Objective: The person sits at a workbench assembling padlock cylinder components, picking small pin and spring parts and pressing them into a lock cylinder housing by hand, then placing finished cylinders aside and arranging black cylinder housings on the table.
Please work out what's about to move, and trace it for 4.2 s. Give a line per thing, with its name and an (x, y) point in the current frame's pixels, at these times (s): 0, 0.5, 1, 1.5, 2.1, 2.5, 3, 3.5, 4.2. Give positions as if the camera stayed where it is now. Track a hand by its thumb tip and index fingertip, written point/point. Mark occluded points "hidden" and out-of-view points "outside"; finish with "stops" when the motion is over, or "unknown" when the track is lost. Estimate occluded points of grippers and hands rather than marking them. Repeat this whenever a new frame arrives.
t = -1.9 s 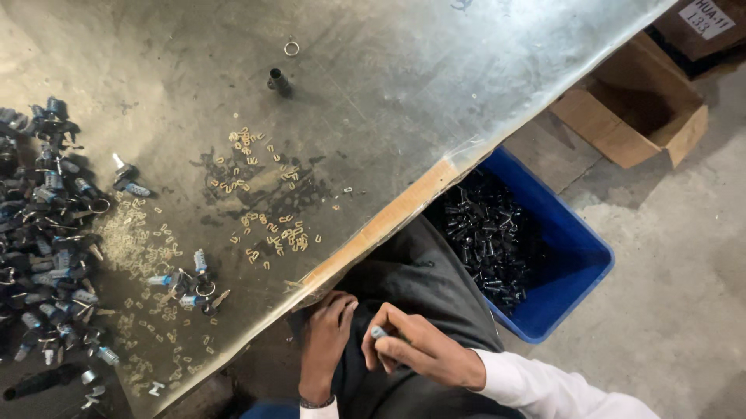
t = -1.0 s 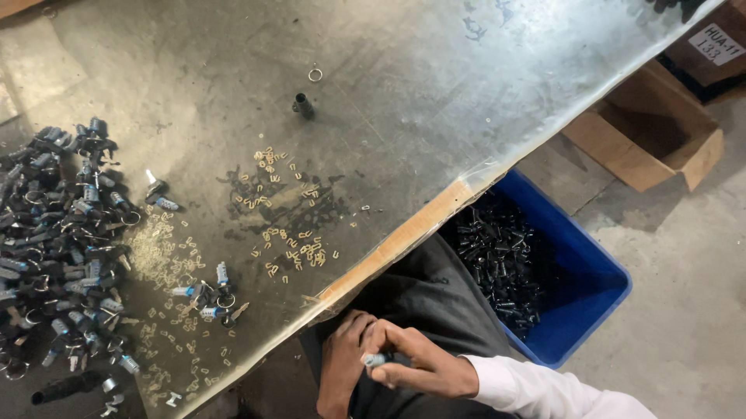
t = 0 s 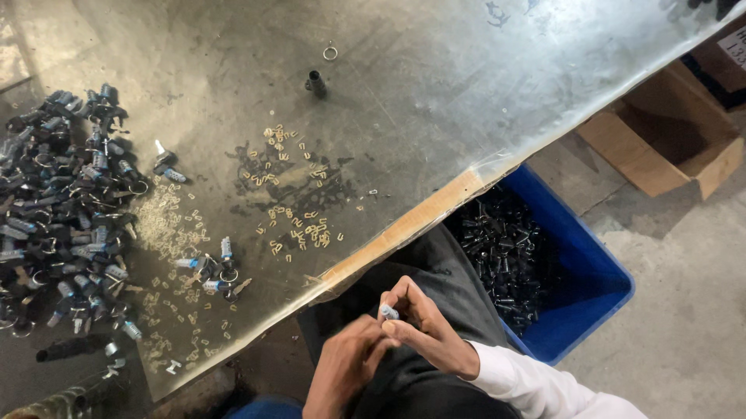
blue-banded lock cylinder with keys: (388, 313) (391, 303) (392, 306) (387, 303) (384, 294) (391, 287) (389, 287) (394, 275) (400, 296)
left hand: (389, 344)/(387, 338) (318, 320)/(314, 311) (245, 286)/(244, 269) (323, 296)/(297, 272) (337, 287)/(332, 280) (355, 287)/(350, 279) (353, 288)/(345, 277) (351, 287)/(345, 279) (374, 300)/(366, 294)
right hand: (389, 320)/(390, 308) (398, 312)/(386, 307) (401, 306)/(390, 303) (387, 318)/(392, 299) (385, 310)/(395, 292) (391, 301)/(401, 287) (392, 296)/(396, 286) (400, 278)/(397, 277) (404, 305)/(408, 297)

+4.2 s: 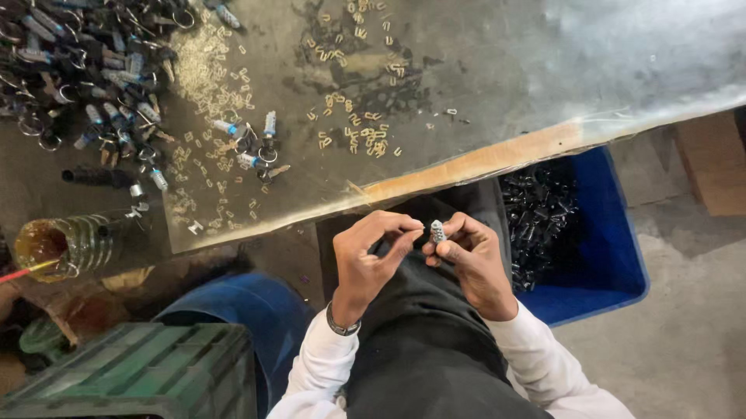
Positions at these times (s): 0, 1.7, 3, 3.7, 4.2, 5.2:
blue-banded lock cylinder with keys: (438, 233) (379, 247) (447, 251) (508, 251) (507, 248) (446, 228)
black tubular lock housing: hidden outside (476, 258) (523, 260) (512, 255) (461, 230)
left hand: (416, 231)/(411, 222) (384, 251)/(390, 234) (442, 256)/(436, 248) (492, 265)/(493, 247) (497, 257)/(490, 245) (444, 238)/(431, 232)
right hand: (440, 244)/(446, 237) outside (487, 241)/(485, 242) (531, 234)/(522, 250) (526, 231)/(519, 246) (466, 201)/(465, 220)

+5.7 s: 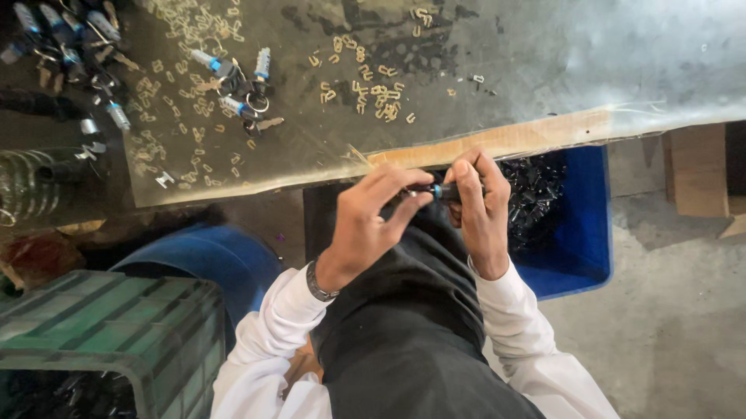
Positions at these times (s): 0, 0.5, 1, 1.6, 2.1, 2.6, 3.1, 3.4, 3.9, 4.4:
blue-banded lock cylinder with keys: (431, 191) (327, 132) stops
black tubular lock housing: (450, 192) (414, 148) (425, 170) (423, 190) (432, 205) (430, 203) (425, 210) (427, 213) (426, 203) (423, 203)
small silver metal insert: hidden (333, 105) (333, 105) (345, 137) (366, 166) (385, 192) (403, 215) (408, 212) (415, 207) (417, 206)
left hand: (426, 197)/(425, 176) (333, 138)/(317, 122) (336, 124)/(312, 105) (346, 141)/(326, 120) (377, 197)/(376, 186) (402, 213)/(406, 203) (420, 220)/(403, 198) (415, 227)/(398, 210) (410, 225)/(406, 196) (351, 180)/(346, 167)
right hand: (464, 162)/(456, 181) (424, 118)/(413, 137) (444, 151)/(428, 154) (442, 174)/(427, 175) (450, 194)/(434, 191) (448, 195)/(437, 188) (444, 201)/(435, 192) (437, 210)/(431, 197) (442, 195)/(432, 189) (436, 195)/(427, 192)

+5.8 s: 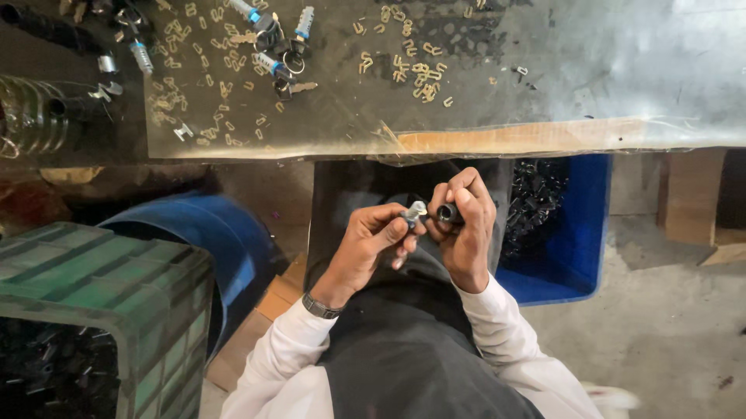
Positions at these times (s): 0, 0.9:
blue-banded lock cylinder with keys: (414, 214) (500, 234)
black tubular lock housing: (449, 214) (514, 234)
left hand: (404, 225)/(416, 232) (490, 248)/(497, 217)
right hand: (463, 187)/(456, 199) (531, 210)/(518, 228)

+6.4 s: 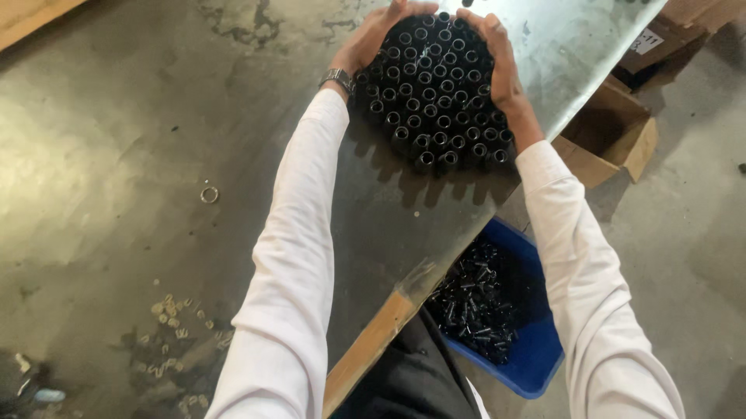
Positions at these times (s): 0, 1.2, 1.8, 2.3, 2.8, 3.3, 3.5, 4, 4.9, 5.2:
bunch of upright black housings: (434, 93) (334, 187) (324, 196) (319, 202) stops
left hand: outside (229, 180)/(305, 144) (188, 188)/(278, 150) (136, 190)/(253, 142) (164, 209)/(174, 199) (200, 272)/(210, 245) (200, 270)/(207, 243) (186, 259)/(209, 240) (179, 258)/(184, 233) (209, 228)/(212, 198)
right hand: (494, 8)/outside (322, 176)/(296, 147) (320, 184)/(289, 148) (355, 173)/(304, 141) (362, 166)/(311, 139) (358, 171)/(314, 144) (357, 171)/(313, 144) (357, 168)/(317, 143) (363, 163)/(316, 143) (367, 167)/(321, 146)

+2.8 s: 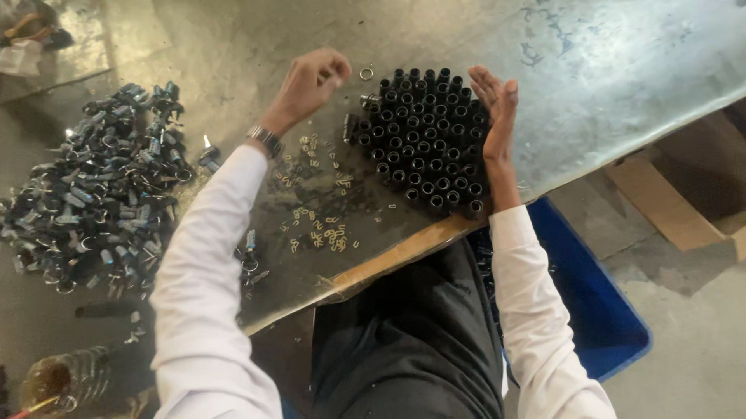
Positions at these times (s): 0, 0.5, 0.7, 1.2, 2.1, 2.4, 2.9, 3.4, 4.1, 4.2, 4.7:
blue-banded lock cylinder with keys: (249, 243) (249, 243) (249, 243) (249, 243) (249, 243) (249, 243) (249, 243) (249, 243) (249, 243) (242, 242) (194, 230)
left hand: (348, 68)/(359, 62) (343, 132)/(363, 110) (343, 131)/(361, 108) (338, 118)/(361, 109) (339, 111)/(350, 94) (366, 99)/(379, 76) (361, 100)/(379, 80) (340, 95)/(351, 68) (247, 254)/(221, 246) (261, 252)/(239, 249) (204, 245)/(197, 229)
right hand: (521, 66)/(474, 50) (514, 71)/(474, 56) (514, 69)/(474, 56) (513, 69)/(475, 58) (517, 70)/(473, 61) (519, 74)/(475, 64) (521, 72)/(475, 64) (529, 70)/(474, 60) (381, 293)/(361, 302) (344, 319)/(333, 330) (346, 288)/(341, 282)

